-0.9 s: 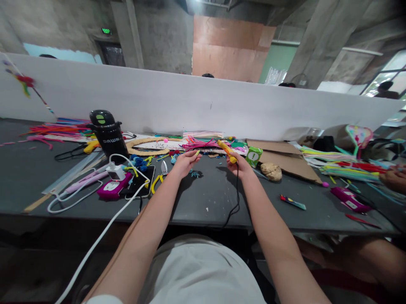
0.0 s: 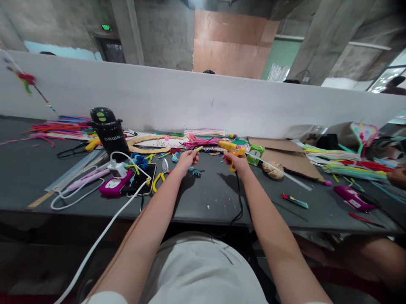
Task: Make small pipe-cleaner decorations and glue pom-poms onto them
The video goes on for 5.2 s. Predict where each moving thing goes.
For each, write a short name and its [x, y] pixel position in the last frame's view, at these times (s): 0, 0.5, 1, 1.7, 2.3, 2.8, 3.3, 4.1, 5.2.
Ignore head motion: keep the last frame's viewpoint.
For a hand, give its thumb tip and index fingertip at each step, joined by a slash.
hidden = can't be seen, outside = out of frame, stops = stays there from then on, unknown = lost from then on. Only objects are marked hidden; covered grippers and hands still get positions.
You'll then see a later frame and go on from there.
yellow hot glue gun: [232, 149] [223, 155] [221, 155] [221, 155] [224, 154] [222, 160] [224, 160] [228, 158] [228, 158]
right hand: [225, 153]/[225, 155] [220, 162]/[220, 165] [218, 162]/[220, 166] [219, 162]/[222, 166] [221, 161]/[224, 165] [218, 166]/[222, 167] unknown

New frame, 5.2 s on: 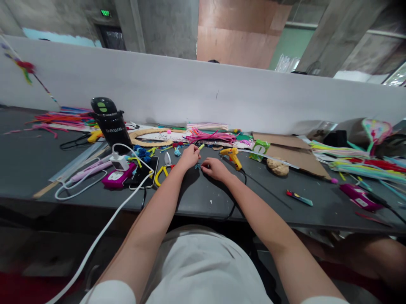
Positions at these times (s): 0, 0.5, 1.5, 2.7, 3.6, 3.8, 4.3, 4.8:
yellow-green pipe-cleaner decoration: [200, 148] [205, 147] [211, 148] [211, 147] [214, 150] stops
tiny blue pipe-cleaner piece: [201, 166] [210, 155] [211, 153] [215, 150] [220, 148] hidden hidden hidden
left hand: [199, 151]/[199, 152] [206, 150]/[204, 151] [210, 152]/[208, 153] [213, 149]/[208, 150] [213, 153]/[210, 152] stops
right hand: [202, 168]/[202, 169] [210, 155]/[210, 158] [211, 154]/[212, 158] [215, 151]/[216, 153] [221, 149]/[221, 151] stops

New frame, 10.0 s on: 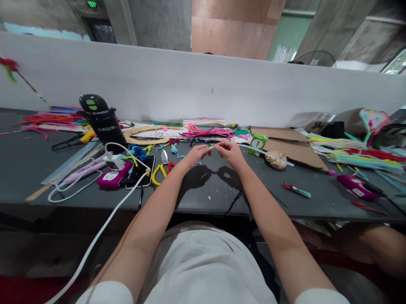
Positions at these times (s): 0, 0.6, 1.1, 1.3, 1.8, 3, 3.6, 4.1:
yellow-green pipe-cleaner decoration: [211, 148] [212, 149] [212, 149] [212, 149] [212, 150] hidden [200, 143] [200, 143]
right hand: [215, 146]/[215, 149] [215, 147]/[216, 149] [215, 147]/[216, 150] [215, 148]/[216, 150] [214, 148]/[216, 150] [226, 156]/[234, 158] [221, 151]/[222, 154] [220, 154]/[221, 157]

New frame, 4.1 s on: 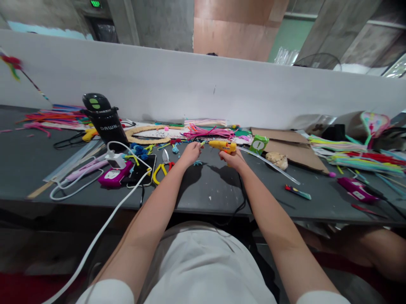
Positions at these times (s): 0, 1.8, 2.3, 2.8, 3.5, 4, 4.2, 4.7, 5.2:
yellow hot glue gun: [224, 146] [228, 145] [230, 150] stops
tiny blue pipe-cleaner piece: hidden hidden hidden hidden [196, 163] [195, 162] [196, 162] [208, 148] [209, 148]
left hand: [201, 144]/[203, 149] [201, 140]/[202, 148] [200, 137]/[200, 146] [198, 137]/[199, 145] [199, 138]/[199, 145] [197, 139]/[199, 146] [198, 139]/[199, 146] [208, 146]/[202, 149] [211, 148]/[205, 151]
right hand: [221, 155]/[222, 158] [225, 152]/[227, 155] [226, 157]/[232, 157] [238, 160]/[250, 162] [200, 166]/[197, 165] [198, 165]/[197, 165] [199, 163]/[197, 164] [209, 149]/[208, 151] [211, 147]/[210, 150]

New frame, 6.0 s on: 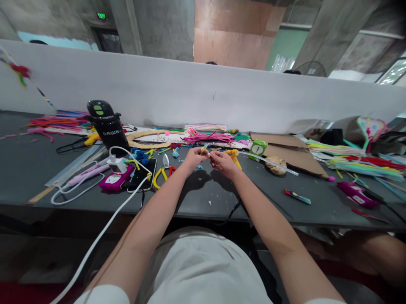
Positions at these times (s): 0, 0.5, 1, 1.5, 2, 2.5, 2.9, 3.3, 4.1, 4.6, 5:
yellow-green pipe-cleaner decoration: [204, 149] [205, 147] [209, 148] [212, 150] [212, 150] [212, 150] [212, 150] [212, 151] [211, 153] stops
tiny blue pipe-cleaner piece: [209, 154] [214, 149] [215, 149] [216, 148] hidden hidden hidden hidden hidden hidden hidden
left hand: [211, 156]/[208, 156] [210, 149]/[209, 154] [210, 148]/[210, 155] [212, 150]/[212, 157] [214, 150]/[212, 157] [215, 152]/[212, 158] [214, 150]/[212, 157] [213, 152]/[212, 158] stops
right hand: [211, 154]/[211, 158] [215, 150]/[215, 154] [217, 148]/[216, 152] [215, 148]/[216, 152] [216, 148]/[217, 152] [216, 148]/[217, 152] [219, 148]/[218, 149] [216, 151]/[216, 148] [216, 151]/[214, 151] [215, 156]/[213, 154] [215, 157]/[213, 156]

